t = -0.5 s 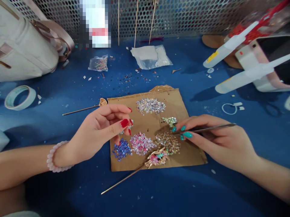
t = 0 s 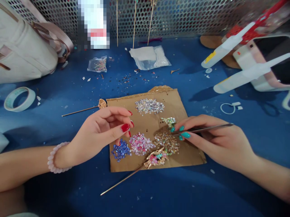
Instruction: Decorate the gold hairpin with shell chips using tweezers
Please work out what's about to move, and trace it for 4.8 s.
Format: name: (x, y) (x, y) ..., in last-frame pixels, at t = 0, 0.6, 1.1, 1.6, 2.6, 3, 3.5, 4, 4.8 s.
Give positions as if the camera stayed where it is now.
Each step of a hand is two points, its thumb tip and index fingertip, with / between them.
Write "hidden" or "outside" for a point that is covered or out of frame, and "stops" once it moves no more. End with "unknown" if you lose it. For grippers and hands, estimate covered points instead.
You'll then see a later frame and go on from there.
left hand: (128, 126)/(131, 117) (133, 142)/(136, 130) (135, 139)/(137, 132) (133, 136)/(140, 133) (131, 137)/(141, 133) (135, 139)/(139, 133) (133, 137)/(138, 133) (133, 135)/(135, 133) (135, 145)/(141, 146)

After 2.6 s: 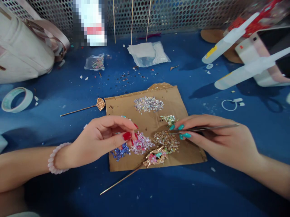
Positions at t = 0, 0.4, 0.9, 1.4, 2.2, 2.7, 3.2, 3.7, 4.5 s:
left hand: (129, 137)/(139, 133) (133, 139)/(136, 133) (130, 137)/(135, 133) (131, 134)/(133, 132) (133, 144)/(138, 146) (133, 142)/(132, 148) (129, 156)/(131, 163) (130, 153)/(133, 161) (143, 191)/(141, 202)

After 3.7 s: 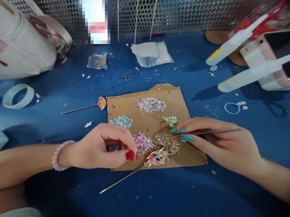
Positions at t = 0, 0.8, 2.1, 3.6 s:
metal tweezers: (205, 132) (206, 129) (209, 144) (214, 147)
left hand: (131, 153)/(134, 161) (144, 192)/(142, 202) (132, 201)/(140, 212) (133, 201)/(141, 211)
right hand: (185, 134)/(182, 134) (187, 130)/(182, 131) (186, 140)/(186, 148) (190, 140)/(186, 148)

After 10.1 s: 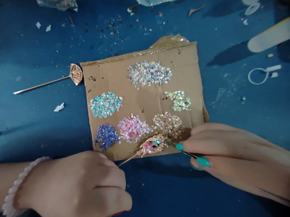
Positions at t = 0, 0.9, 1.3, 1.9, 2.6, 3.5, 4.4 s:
metal tweezers: (228, 174) (228, 173) (230, 174) (231, 172) (251, 134) (261, 105) (261, 120)
left hand: (115, 196)/(128, 206) (113, 197)/(127, 207) (110, 194)/(127, 207) (115, 199)/(126, 209) (112, 197)/(127, 209) (108, 194)/(129, 208) (110, 191)/(129, 205)
right hand: (203, 166)/(190, 163) (198, 173)/(187, 167) (199, 156)/(190, 165) (203, 168)/(192, 170) (201, 121)/(206, 129) (201, 103)/(205, 107) (206, 116)/(211, 126)

